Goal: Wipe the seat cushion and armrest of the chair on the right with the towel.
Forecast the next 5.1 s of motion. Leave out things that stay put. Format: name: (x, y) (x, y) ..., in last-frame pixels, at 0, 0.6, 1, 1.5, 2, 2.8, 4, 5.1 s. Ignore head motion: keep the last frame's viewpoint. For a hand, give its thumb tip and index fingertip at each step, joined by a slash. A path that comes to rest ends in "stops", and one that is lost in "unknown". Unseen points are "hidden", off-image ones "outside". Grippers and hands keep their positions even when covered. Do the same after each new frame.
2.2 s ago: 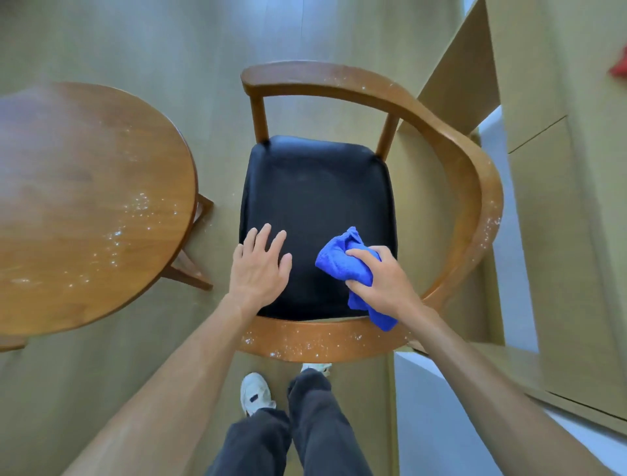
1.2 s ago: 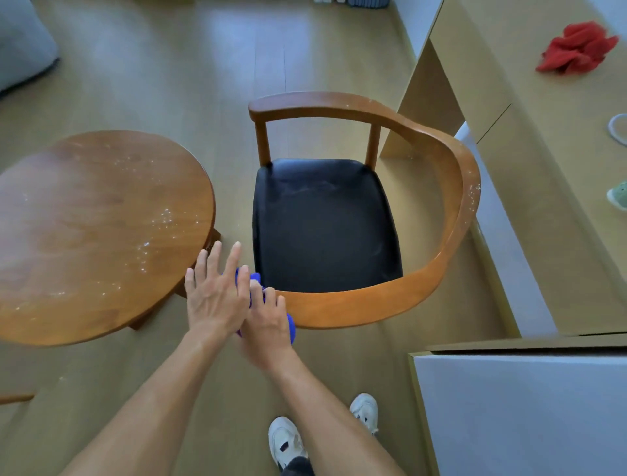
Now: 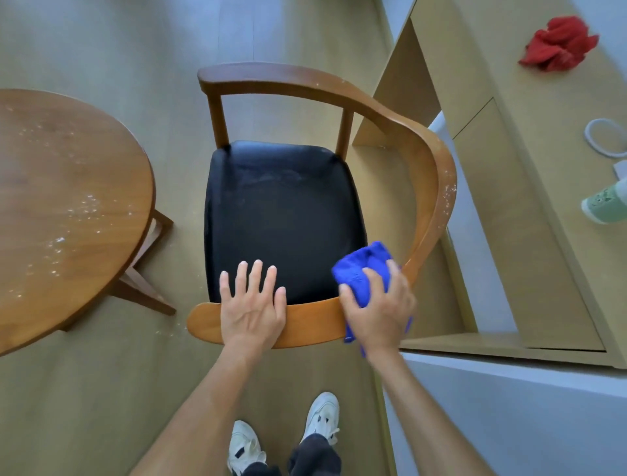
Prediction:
blue towel: (365, 277) (388, 263) (321, 298) (304, 297) (381, 267) (434, 193) (411, 135) (373, 104)
left hand: (277, 291)/(268, 279) (271, 288)/(261, 273) (268, 291)/(259, 275) (268, 290)/(259, 275) (283, 295)/(273, 290) (387, 270)/(367, 257) (393, 267)/(378, 257) (395, 113)/(396, 107)
right hand: (346, 285)/(363, 274) (376, 271)/(385, 261) (318, 314)/(324, 293) (285, 308)/(297, 289) (382, 281)/(385, 259) (420, 197)/(428, 186) (409, 146)/(406, 115) (387, 127)/(404, 121)

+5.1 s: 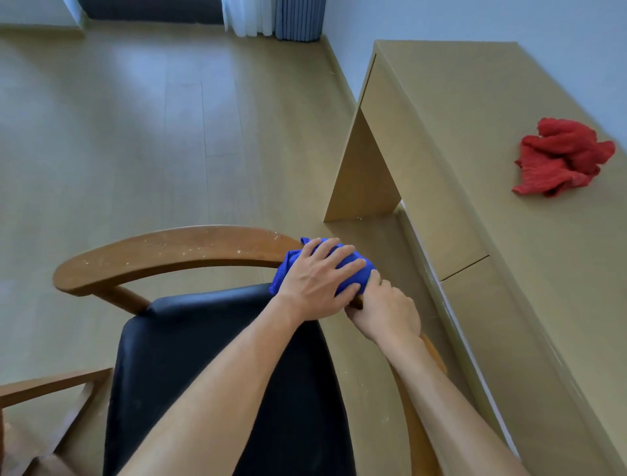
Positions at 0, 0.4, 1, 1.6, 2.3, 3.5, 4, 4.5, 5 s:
blue towel: (323, 268) (178, 241) (139, 248) (151, 242) (164, 245) (130, 326) outside hidden hidden
left hand: (354, 284)/(356, 264) (198, 243)/(189, 230) (158, 249)/(153, 231) (185, 234)/(183, 236) (198, 235)/(192, 234) (130, 242)/(148, 239) outside unknown
right hand: (348, 293)/(371, 277) (334, 292)/(366, 285) (239, 246)/(250, 217) (233, 247)/(254, 225) (234, 246)/(254, 226) (204, 248)/(179, 212) outside unknown

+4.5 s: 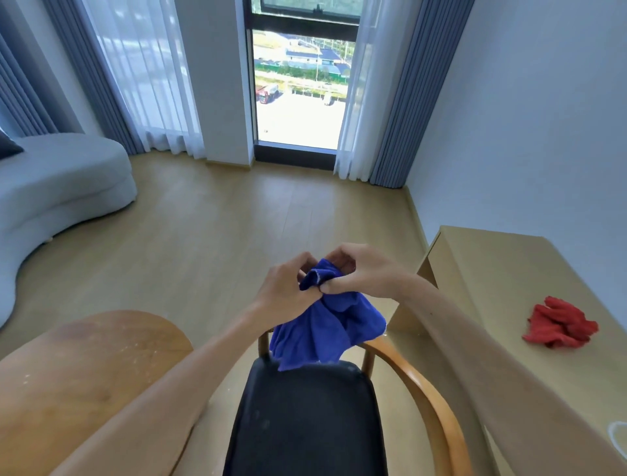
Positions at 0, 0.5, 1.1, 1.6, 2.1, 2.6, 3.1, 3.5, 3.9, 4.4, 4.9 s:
blue towel: (323, 320) (309, 300) (313, 287) (337, 313) (334, 313) (319, 326) (323, 333) (327, 315) (334, 306) (328, 347) (307, 429)
left hand: (316, 287)/(322, 273) (260, 264)/(276, 268) (203, 254)/(213, 258) (281, 297)/(288, 299) (269, 285)/(282, 294) (298, 307)/(299, 305) (292, 303)/(287, 304) (295, 280)/(283, 266) (321, 279)/(326, 279) (328, 347)/(328, 312) (309, 404)/(300, 396)
right hand: (322, 286)/(322, 264) (342, 277)/(338, 280) (389, 252)/(380, 257) (378, 259)/(366, 267) (377, 292)/(364, 293) (358, 316)/(345, 314) (362, 310)/(358, 312) (359, 283)/(344, 278) (324, 267)/(329, 273) (330, 320)/(323, 291) (304, 400)/(309, 375)

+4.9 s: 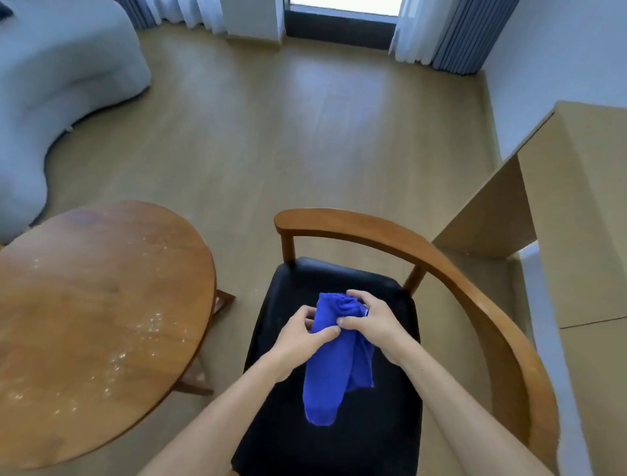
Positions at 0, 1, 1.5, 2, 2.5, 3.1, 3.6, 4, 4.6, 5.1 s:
blue towel: (336, 353) (317, 347) (328, 330) (390, 311) (323, 309) (294, 322) (302, 299) (306, 286) (287, 292) (282, 313)
left hand: (341, 326)/(329, 314) (276, 313)/(279, 294) (282, 308)/(289, 289) (283, 303)/(290, 284) (261, 305)/(271, 291) (281, 299)/(266, 283) (310, 301)/(308, 272) (317, 283)/(314, 259) (285, 277)/(278, 261) (287, 301)/(273, 280)
right hand: (334, 320)/(342, 290) (308, 360)/(297, 338) (330, 328)/(308, 314) (377, 297)/(395, 283) (326, 310)/(313, 289) (323, 305)/(327, 289) (349, 327)/(359, 307) stops

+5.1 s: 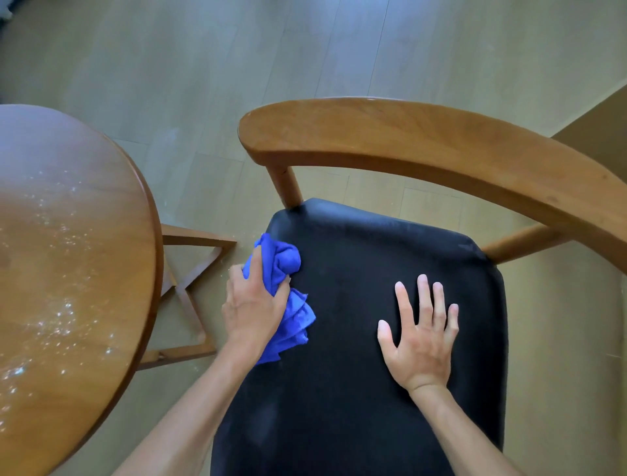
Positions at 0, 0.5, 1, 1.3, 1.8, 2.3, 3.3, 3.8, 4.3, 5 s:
blue towel: (276, 297) (277, 335) (268, 359) (319, 337) (571, 182) (263, 119) (584, 185) (345, 117) (426, 127) outside
left hand: (285, 277)/(261, 242) (294, 321)/(274, 281) (276, 343)/(259, 300) (336, 306)/(304, 249) outside/(618, 137) (281, 96)/(256, 68) (621, 217)/outside (378, 109)/(354, 63) (444, 133)/(436, 76) outside
right hand: (387, 318)/(404, 283) (388, 317)/(405, 284) (386, 323)/(400, 286) (479, 257)/(470, 239) outside (539, 121)/(539, 145) outside outside/(625, 209) outside outside

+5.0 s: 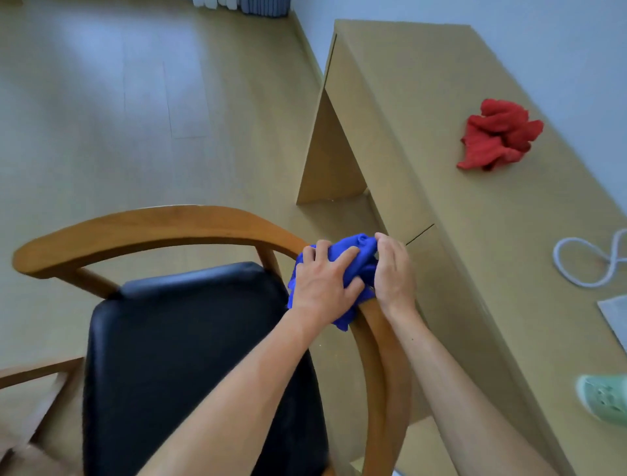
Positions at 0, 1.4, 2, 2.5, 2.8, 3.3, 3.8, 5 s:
blue towel: (338, 275) (368, 438) outside outside outside outside (304, 472) (161, 353)
left hand: (357, 273)/(352, 247) outside outside outside outside outside outside (120, 423)/(121, 406)
right hand: (385, 242)/(371, 234) (396, 464)/(388, 428) outside outside outside outside (304, 463)/(304, 424) (140, 372)/(134, 353)

